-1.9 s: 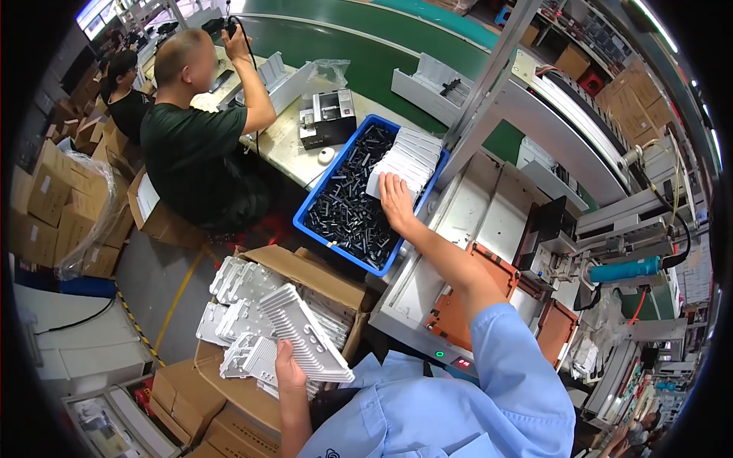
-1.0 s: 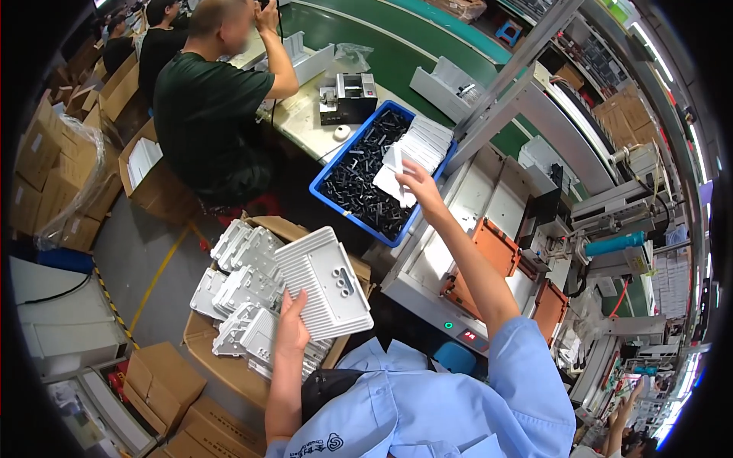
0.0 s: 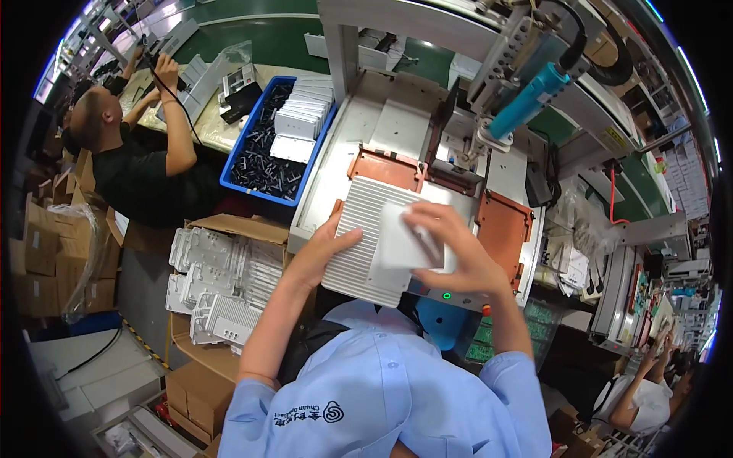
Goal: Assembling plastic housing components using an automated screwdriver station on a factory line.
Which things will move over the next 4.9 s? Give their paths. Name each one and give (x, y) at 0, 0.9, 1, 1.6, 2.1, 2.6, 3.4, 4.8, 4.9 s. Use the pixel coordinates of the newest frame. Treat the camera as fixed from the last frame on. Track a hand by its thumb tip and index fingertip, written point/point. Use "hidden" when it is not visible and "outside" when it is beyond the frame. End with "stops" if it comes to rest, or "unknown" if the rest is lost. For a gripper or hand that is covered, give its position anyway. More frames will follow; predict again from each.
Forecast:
white ribbed housing: (369, 243) (361, 247) (361, 243) (364, 193) (401, 263) (390, 201) (378, 195) (372, 183) (372, 183)
white cover plate: (410, 237) (385, 270) (385, 265) (394, 197) hidden hidden hidden hidden hidden
left hand: (360, 230)/(365, 212) (367, 237)/(376, 226) (365, 231)/(374, 221) (356, 209)/(352, 190) (356, 278)/(371, 257) (360, 207)/(389, 199) (385, 228)/(392, 198) (396, 233)/(406, 196) (397, 230)/(406, 194)
right hand: (425, 266)/(413, 214) (408, 282)/(363, 265) (409, 279)/(366, 259) (378, 218)/(418, 179) (422, 258)/(430, 240) (420, 212)/(424, 201) (409, 206)/(414, 212) (399, 252)/(406, 248) (399, 250)/(402, 245)

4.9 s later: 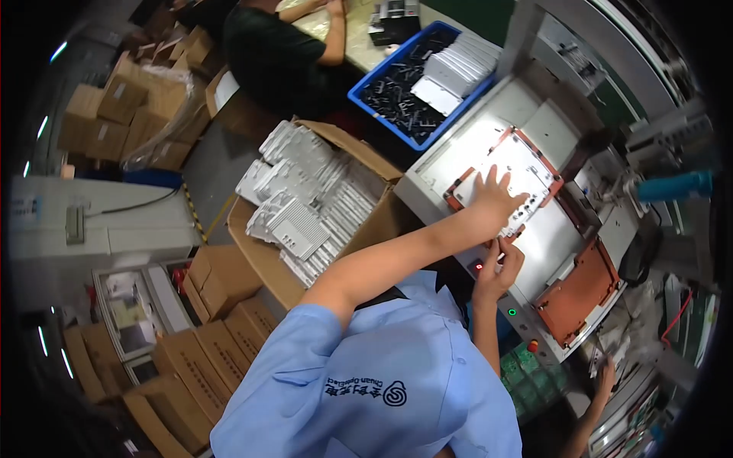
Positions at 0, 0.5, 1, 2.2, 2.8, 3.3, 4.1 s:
white ribbed housing: (298, 229) (298, 229) (295, 230) (248, 181) (259, 178) (293, 193) (298, 190)
small black plastic insert: hidden hidden hidden hidden (337, 142) (354, 163) (361, 205)
left hand: (501, 224)/(525, 195) (326, 180)/(326, 171) (289, 230)/(276, 216) (253, 203)/(256, 205) (269, 196)/(271, 197) (293, 212)/(290, 207) (315, 187)/(323, 185)
right hand: (496, 245)/(501, 241) (472, 264)/(474, 266) (464, 252)/(464, 264) (414, 122)/(414, 119) (343, 145)/(345, 141) (357, 170)/(359, 166) (372, 213)/(369, 200)

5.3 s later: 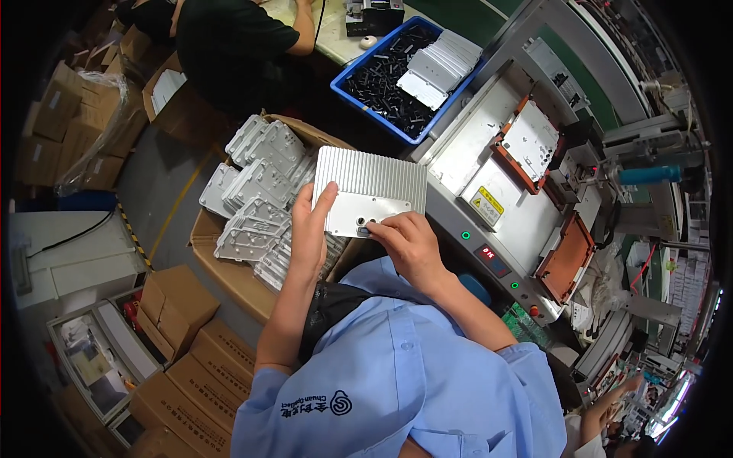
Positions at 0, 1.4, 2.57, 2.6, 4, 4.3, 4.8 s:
white ribbed housing: (369, 195) (286, 154) (348, 145) (354, 145) (582, 268) (574, 260) (573, 260)
small black plastic insert: (364, 230) (320, 172) hidden hidden hidden hidden hidden
white cover plate: (421, 92) (430, 70) (373, 161) (378, 164) hidden hidden hidden
left hand: (332, 184)/(337, 184) (275, 192)/(275, 179) (343, 199)/(330, 174) (346, 199)/(333, 174) (542, 290)/(559, 279) (539, 287)/(561, 272) (534, 288)/(557, 265)
right hand: (381, 238)/(375, 227) (426, 87)/(427, 85) (379, 161)/(394, 159) (383, 164)/(393, 163) (582, 277)/(582, 269) (573, 269)/(572, 263) (566, 268)/(565, 271)

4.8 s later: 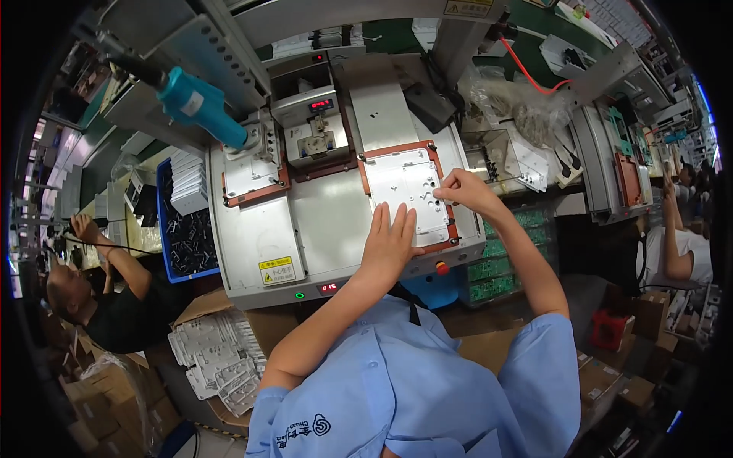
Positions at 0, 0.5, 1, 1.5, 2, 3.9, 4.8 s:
left hand: (419, 250)/(412, 210) (407, 267)/(410, 213) (402, 263)/(409, 211) (394, 244)/(406, 212) (393, 242)/(406, 209) (263, 309)/(258, 291) (253, 313)/(250, 296)
right hand: (435, 191)/(445, 187) (441, 150)/(431, 137) (423, 150)/(423, 142) (458, 183)/(458, 174) (446, 238)/(445, 232) (343, 150)/(351, 145) (347, 93)/(351, 89)

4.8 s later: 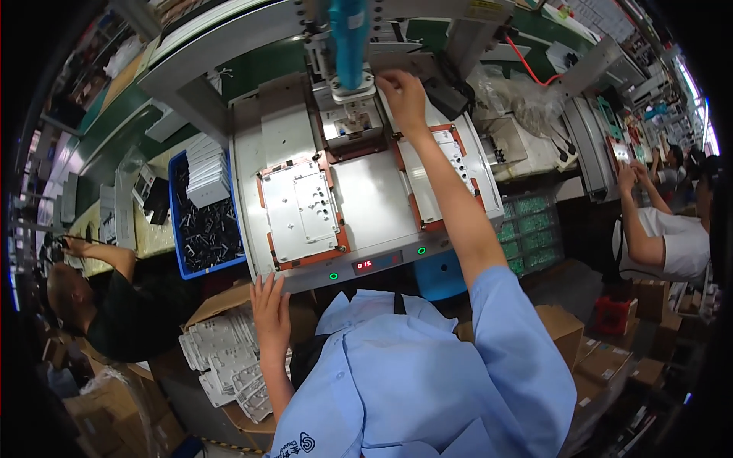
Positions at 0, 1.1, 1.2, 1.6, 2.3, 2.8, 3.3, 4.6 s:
left hand: (285, 297)/(282, 278) (381, 277)/(388, 265) (394, 279)/(403, 266) (404, 286)/(410, 272) (385, 288)/(391, 268) (363, 298)/(366, 280) (343, 312)/(340, 296) (282, 319)/(283, 309)
right hand: (379, 81)/(381, 79) (453, 129)/(450, 127) (450, 141)/(448, 139) (401, 131)/(397, 129) (355, 121)/(351, 118) (389, 86)/(385, 82) (398, 72)/(396, 65) (392, 91)/(378, 101)

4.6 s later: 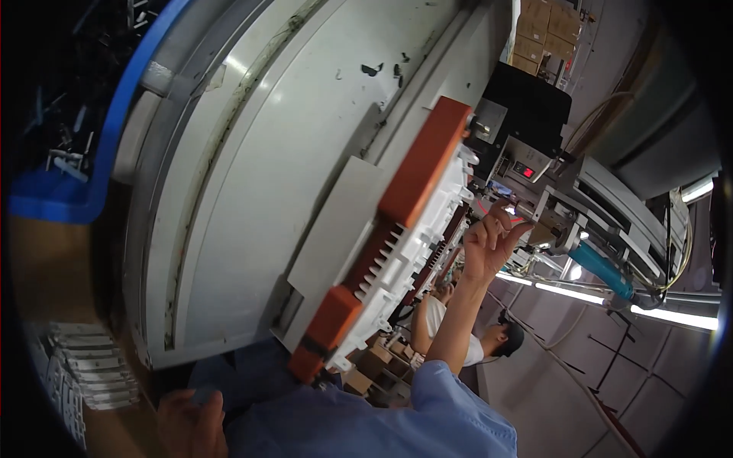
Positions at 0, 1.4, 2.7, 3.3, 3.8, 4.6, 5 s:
left hand: (219, 415)/(221, 397) (256, 439)/(256, 427) (405, 397)/(427, 387) (406, 382)/(431, 374) (294, 437)/(301, 431) (94, 337)/(85, 327) (95, 351)/(88, 342)
right hand: (534, 227)/(514, 198) (500, 205)/(498, 186) (495, 179)/(488, 168) (535, 147)/(531, 138) (500, 214)/(497, 207) (343, 287)/(333, 287) (350, 278)/(339, 279)

